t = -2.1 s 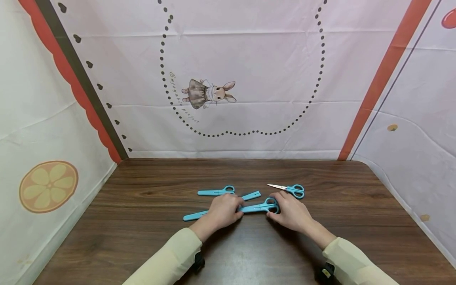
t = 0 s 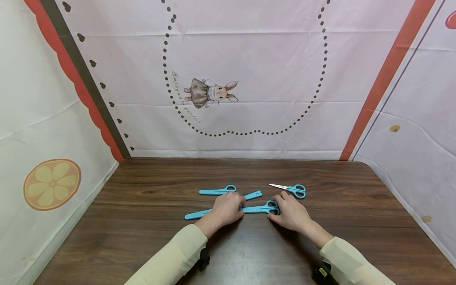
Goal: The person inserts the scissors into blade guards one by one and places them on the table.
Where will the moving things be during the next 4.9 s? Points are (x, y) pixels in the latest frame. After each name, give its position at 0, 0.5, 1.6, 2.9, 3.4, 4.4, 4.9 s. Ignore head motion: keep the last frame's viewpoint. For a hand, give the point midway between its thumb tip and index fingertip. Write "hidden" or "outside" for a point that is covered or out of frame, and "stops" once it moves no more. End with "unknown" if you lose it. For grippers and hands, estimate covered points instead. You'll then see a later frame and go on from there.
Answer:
left hand: (241, 211) (241, 211) (243, 206) (251, 197) stops
right hand: (268, 209) (267, 209) (272, 202) (278, 191) (283, 186) (291, 184) (296, 186)

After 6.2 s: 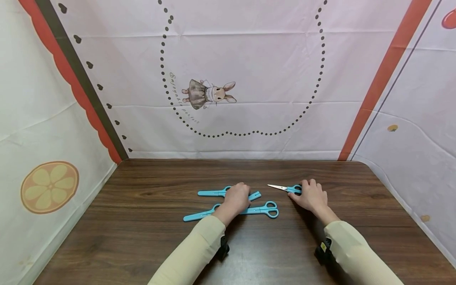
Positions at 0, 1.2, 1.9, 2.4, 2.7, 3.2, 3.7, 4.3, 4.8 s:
blue-handled scissors: (287, 188) (288, 189) (289, 188) (288, 188) (288, 188) (287, 188) (286, 188) (283, 190) (278, 191)
blue blade guard: (253, 196) (255, 197) (257, 198) (255, 197) (254, 197) (250, 197) (247, 196) (243, 194) (238, 194)
left hand: (248, 202) (248, 200) (251, 199) (249, 198) (247, 198) (244, 199) (241, 197) (236, 195) (232, 194)

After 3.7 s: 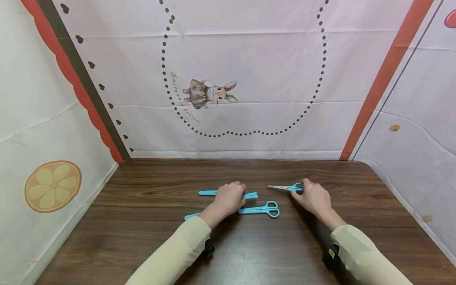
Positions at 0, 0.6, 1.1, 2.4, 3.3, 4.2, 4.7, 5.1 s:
blue-handled scissors: (287, 188) (284, 189) (279, 190) (265, 195) (258, 198) (256, 199) stops
blue blade guard: (248, 196) (244, 194) (239, 193) (225, 196) (222, 199) (224, 201) stops
left hand: (242, 197) (237, 195) (233, 194) (216, 197) (216, 201) (218, 203) stops
right hand: (296, 188) (292, 190) (287, 191) (272, 195) (264, 197) (262, 198) stops

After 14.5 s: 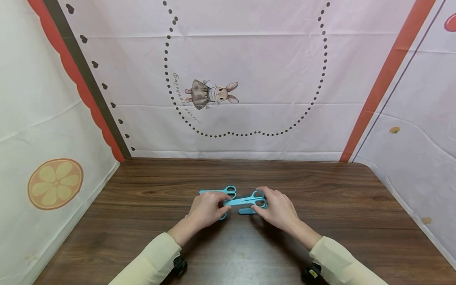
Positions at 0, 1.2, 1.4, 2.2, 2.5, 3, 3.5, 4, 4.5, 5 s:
blue-handled scissors: (248, 200) (252, 197) (254, 195) (257, 192) (259, 191) (262, 190) (264, 188) (266, 188) (268, 191) (270, 192)
blue blade guard: (237, 202) (242, 199) (243, 197) (247, 193) (249, 191) (252, 191) (254, 188) (256, 188) (259, 191) (261, 192)
left hand: (229, 205) (233, 201) (234, 199) (239, 194) (240, 193) (243, 192) (246, 189) (248, 189) (250, 191) (252, 192)
right hand: (252, 199) (258, 196) (260, 194) (263, 191) (265, 189) (267, 189) (270, 188) (272, 188) (276, 190) (278, 192)

